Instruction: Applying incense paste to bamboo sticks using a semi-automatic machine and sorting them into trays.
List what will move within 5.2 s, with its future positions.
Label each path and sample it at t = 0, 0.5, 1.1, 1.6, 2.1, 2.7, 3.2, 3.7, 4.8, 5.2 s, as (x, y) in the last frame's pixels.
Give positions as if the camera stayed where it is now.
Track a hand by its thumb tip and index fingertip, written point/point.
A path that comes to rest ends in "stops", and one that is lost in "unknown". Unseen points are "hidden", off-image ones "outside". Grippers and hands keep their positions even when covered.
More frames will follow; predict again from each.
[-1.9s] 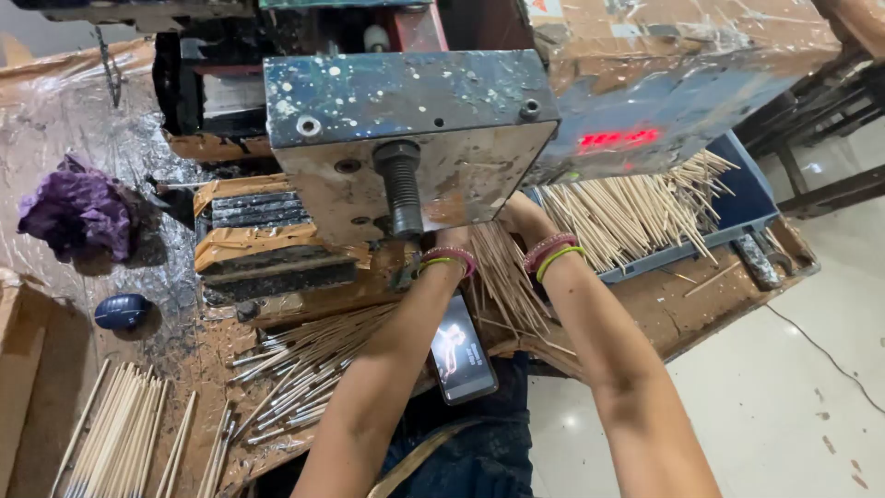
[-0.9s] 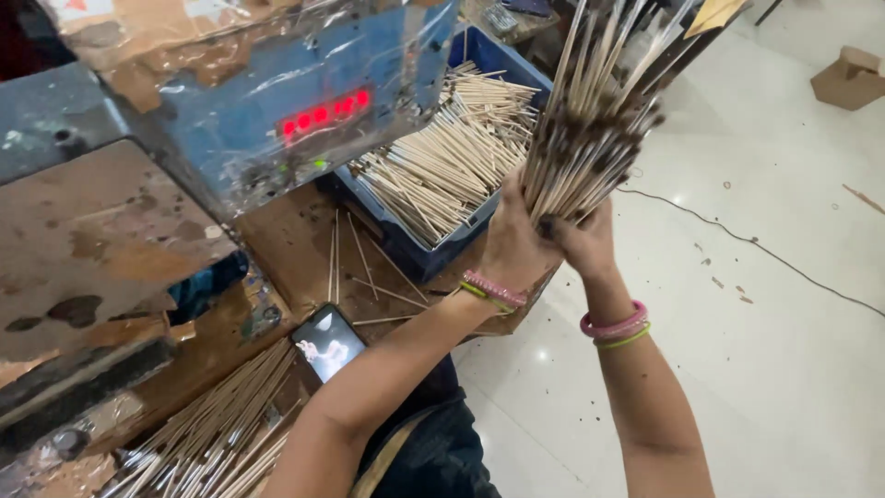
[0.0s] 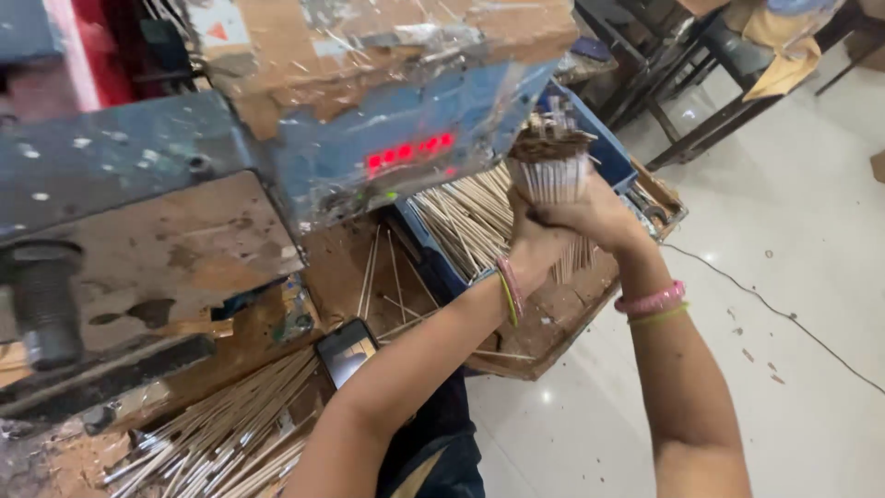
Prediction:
large bundle of dark-tipped wooden sticks: (556, 187) (451, 219) (456, 244) stops
small handful of wooden sticks: (383, 274) (383, 274) (405, 289) (402, 283) (397, 267) (363, 259) (396, 251) (468, 230) hidden hidden
left hand: (584, 226)/(537, 177) (427, 203)/(426, 199) (373, 271)/(370, 268) (381, 264)/(375, 261) (383, 248)/(379, 248) (363, 253)/(363, 243) (397, 257)/(392, 243) (287, 471)/(288, 445) outside outside
right hand: (533, 218)/(532, 178) (448, 192)/(455, 159) (444, 325)/(432, 303) (424, 360)/(419, 337) (424, 358)/(411, 332) (401, 250)/(400, 247) (379, 275)/(379, 257) (460, 257)/(456, 244) (425, 414)/(440, 382) (480, 407)/(472, 404)

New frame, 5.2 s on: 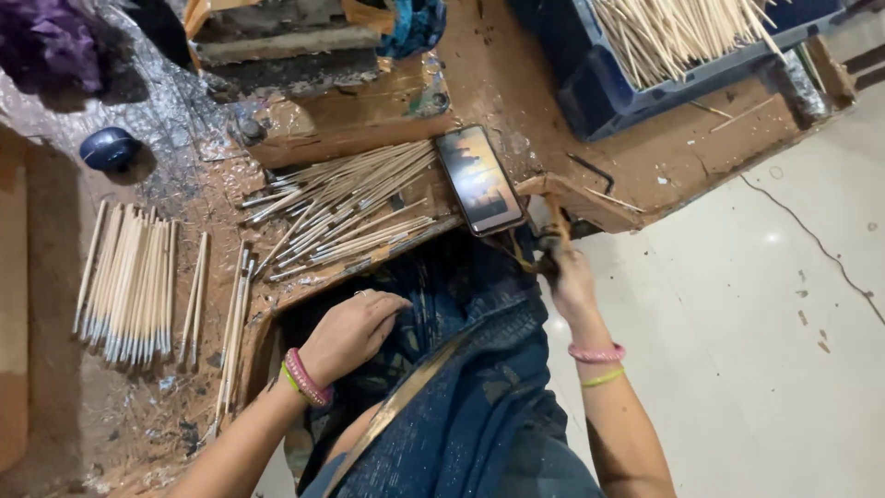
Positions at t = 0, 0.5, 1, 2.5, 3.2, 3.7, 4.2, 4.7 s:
roll of brown tape: (549, 249) (635, 399) outside hidden hidden outside (589, 134) (683, 260)
bundle of silver-tipped wooden sticks: (129, 284) (129, 284) (129, 284) (129, 284) (129, 284) (129, 284) (129, 284) (96, 262)
left hand: (395, 319)/(407, 305) (621, 381)/(643, 369) outside outside outside outside (116, 348)/outside (111, 288)/(84, 289)
right hand: (555, 246)/(547, 242) outside (546, 96)/outside outside outside outside unknown

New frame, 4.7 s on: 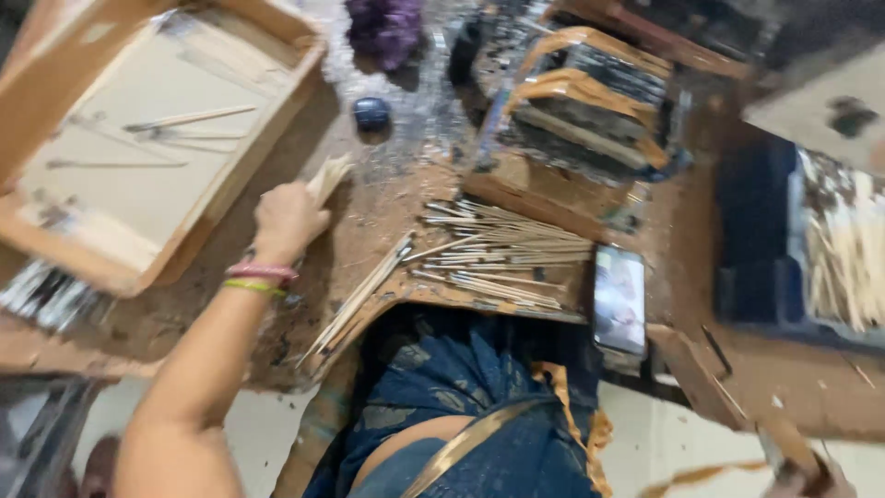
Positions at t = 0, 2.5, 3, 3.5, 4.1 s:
roll of brown tape: (791, 450) hidden (786, 323) stops
bundle of silver-tipped wooden sticks: (315, 191) (374, 179) (474, 66) outside outside
single wooden stick: hidden hidden (585, 151) (631, 32) hidden
left hand: (321, 215)/(305, 206) (446, 278)/(457, 268) (500, 129)/(512, 112) outside outside
right hand: (784, 455)/(807, 449) outside (657, 182)/(666, 160) (702, 105)/(696, 51) (708, 98)/(708, 56)

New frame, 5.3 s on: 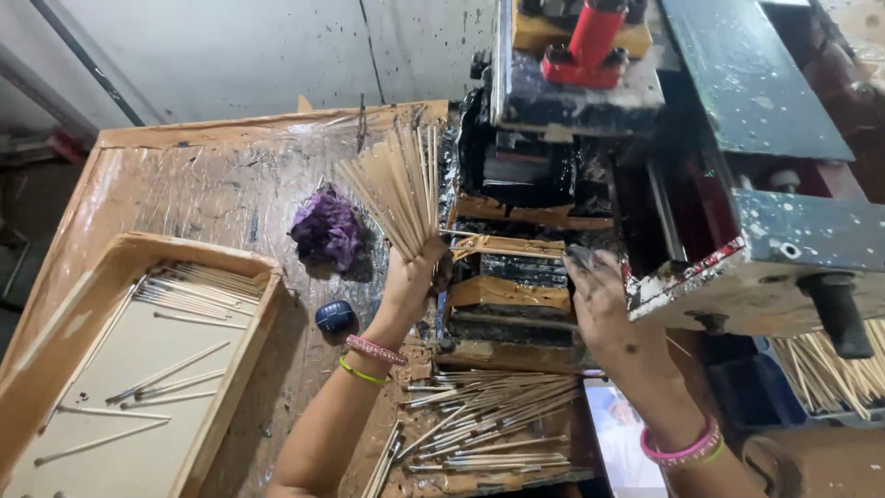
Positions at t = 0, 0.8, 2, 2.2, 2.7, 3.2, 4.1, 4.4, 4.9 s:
bundle of silver-tipped wooden sticks: (398, 194) (318, 258) (408, 183) (404, 174) (322, 294) (401, 239) (413, 175) (348, 249) (446, 289)
single wooden stick: hidden hidden (511, 246) (559, 270) (686, 333) hidden hidden hidden hidden
left hand: (443, 242)/(445, 251) (372, 286)/(373, 293) (447, 228)/(447, 235) (443, 221)/(450, 215) (369, 314)/(371, 309) (433, 278)/(437, 276) (444, 227)/(449, 230) (391, 282)/(392, 292) (465, 324)/(470, 314)
right hand: (579, 286)/(571, 262) (642, 328)/(654, 326) (583, 290)/(568, 253) (588, 312)/(578, 290) (690, 360)/(698, 345) (578, 322)/(564, 303) (615, 271)/(595, 234) (672, 328)/(676, 316) (603, 345)/(599, 327)

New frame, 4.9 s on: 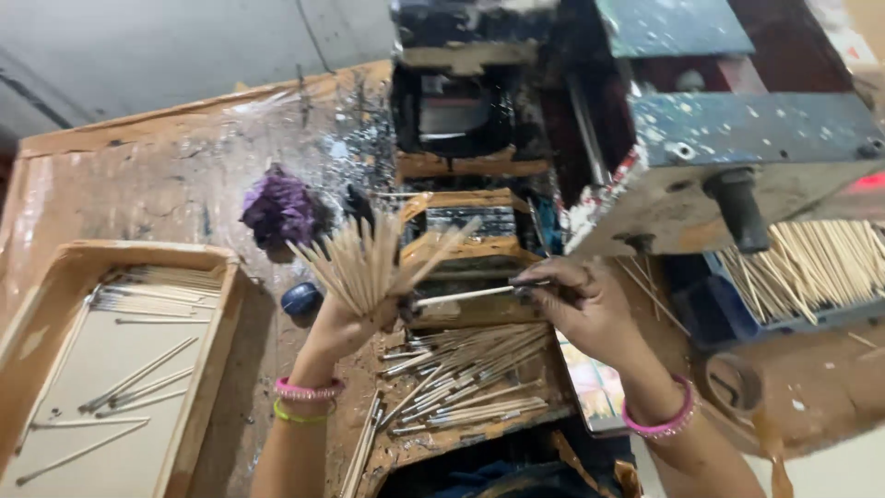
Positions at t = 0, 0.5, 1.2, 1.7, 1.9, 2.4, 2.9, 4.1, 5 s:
bundle of silver-tipped wooden sticks: (366, 270) (303, 162) (279, 194) (404, 316) (307, 233) (304, 151) (280, 163) (301, 148) (289, 340)
single wooden stick: (470, 295) (427, 204) (434, 210) hidden hidden hidden hidden hidden hidden
single wooden stick: hidden hidden hidden (485, 313) (444, 265) (433, 200) hidden hidden hidden
single wooden stick: hidden hidden hidden hidden hidden hidden hidden (434, 190) (596, 251)
left hand: (393, 302)/(398, 289) (361, 201)/(367, 196) (340, 227)/(343, 232) (401, 331)/(404, 326) (359, 270)/(363, 265) (364, 195)/(368, 188) (346, 202)/(349, 204) (363, 188)/(363, 188) (325, 347)/(319, 337)
right hand: (529, 295)/(522, 278) (507, 230)/(477, 201) (518, 260)/(506, 248) (531, 314)/(524, 278) (511, 272)/(493, 255) (530, 239)/(504, 208) (519, 249)/(515, 228) (513, 220)/(486, 189) (604, 264)/(607, 248)

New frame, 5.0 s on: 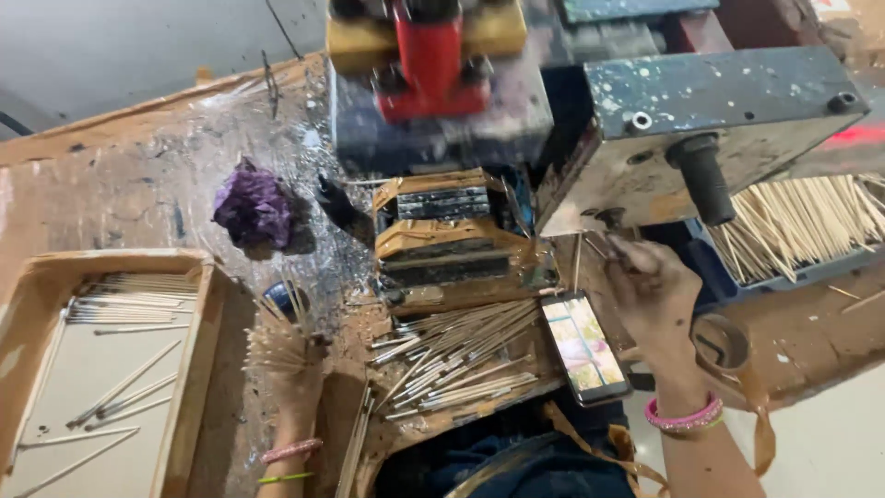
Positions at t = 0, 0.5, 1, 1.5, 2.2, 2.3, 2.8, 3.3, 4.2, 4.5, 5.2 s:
bundle of silver-tipped wooden sticks: (283, 339) (343, 278) (283, 151) (276, 157) (404, 292) (306, 246) (287, 148) (283, 154) (350, 288) (311, 237) (414, 355)
single wooden stick: hidden (454, 291) (421, 190) hidden hidden hidden hidden hidden hidden hidden hidden
single wooden stick: hidden hidden hidden hidden (462, 304) (440, 275) (421, 195) hidden hidden hidden hidden
left hand: (321, 346)/(314, 336) (375, 301)/(378, 294) (347, 188)/(353, 188) (336, 197)/(345, 205) (400, 320)/(400, 304) (362, 276)/(370, 270) (352, 188)/(363, 179) (342, 197)/(351, 194) (386, 309)/(388, 287) (352, 279)/(356, 268) (393, 370)/(383, 337)
right hand: (606, 260)/(609, 244) (520, 287)/(512, 271) (517, 227)/(482, 188) (525, 216)/(498, 176) (518, 295)/(508, 273) (506, 275)/(491, 257) (513, 226)/(482, 194) (508, 205)/(492, 175) (503, 262)/(496, 243) (488, 231)/(480, 210) (458, 309)/(445, 283)

